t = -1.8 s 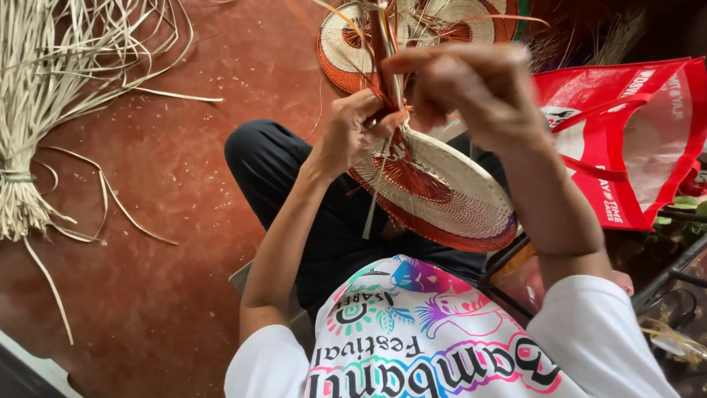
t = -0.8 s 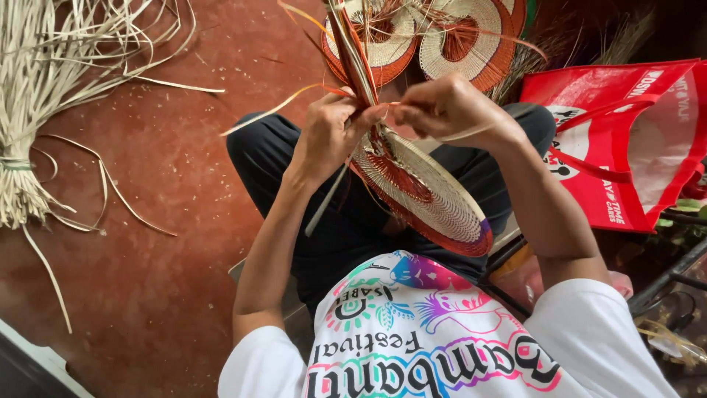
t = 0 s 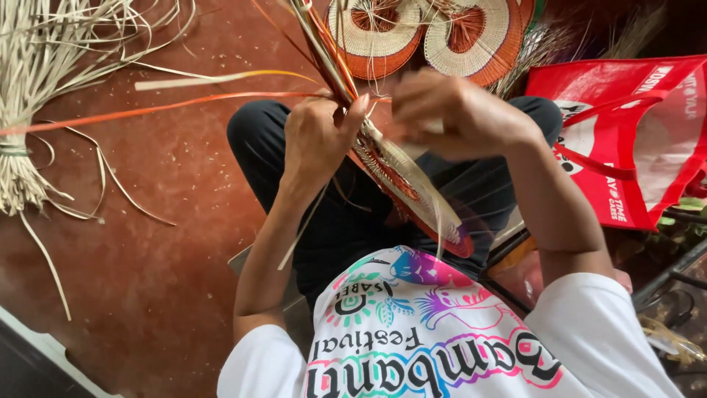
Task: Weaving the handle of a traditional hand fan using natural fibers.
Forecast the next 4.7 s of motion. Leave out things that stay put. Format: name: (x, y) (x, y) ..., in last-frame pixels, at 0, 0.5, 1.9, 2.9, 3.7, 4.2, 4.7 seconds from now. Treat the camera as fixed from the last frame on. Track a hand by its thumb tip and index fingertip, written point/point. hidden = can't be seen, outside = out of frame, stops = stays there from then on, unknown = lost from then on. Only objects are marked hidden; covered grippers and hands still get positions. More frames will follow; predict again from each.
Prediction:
cream and orange woven hand fan: (395, 180) (379, 154) (405, 180) (442, 170) (431, 165) (439, 176) (433, 181)
left hand: (365, 103)/(342, 131) (365, 94)/(366, 102) (412, 112)/(402, 113) (451, 107)/(456, 94) (436, 99)/(413, 101) (420, 101)/(407, 115) (396, 91)/(383, 118)
right hand: (390, 138)/(390, 134) (474, 54)/(438, 52) (413, 132)/(419, 119) (485, 84)/(488, 63) (434, 107)/(438, 110) (485, 67)/(469, 76) (399, 132)/(404, 139)

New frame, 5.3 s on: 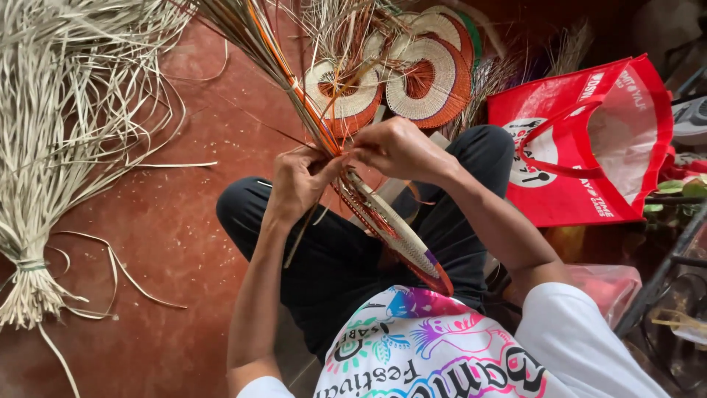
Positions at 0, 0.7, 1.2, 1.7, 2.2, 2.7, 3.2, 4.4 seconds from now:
cream and orange woven hand fan: (381, 219) (360, 222) (360, 221) (368, 222) (371, 217) (371, 216) (373, 215) (398, 196)
left hand: (352, 160)/(335, 174) (307, 155)/(314, 158) (349, 150)/(345, 148) (369, 149)/(357, 163) (373, 151)/(362, 155) (365, 136)/(358, 156) (373, 145)/(359, 144) (388, 128)/(392, 126)
right hand: (356, 156)/(358, 159) (323, 170)/(318, 148) (351, 155)/(360, 151) (375, 130)/(381, 100) (383, 169)/(385, 168) (391, 137)/(388, 145) (392, 144)/(391, 147) (402, 114)/(403, 116)

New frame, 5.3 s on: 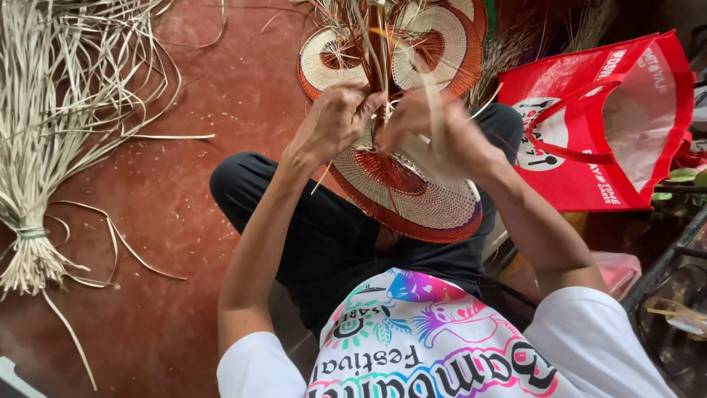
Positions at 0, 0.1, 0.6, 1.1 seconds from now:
left hand: (383, 101)/(377, 112) (386, 99)/(369, 116) (383, 107)/(380, 109) (377, 108)/(360, 125)
right hand: (397, 138)/(390, 138) (395, 172)/(378, 162) (416, 99)/(402, 82) (394, 128)/(397, 119)

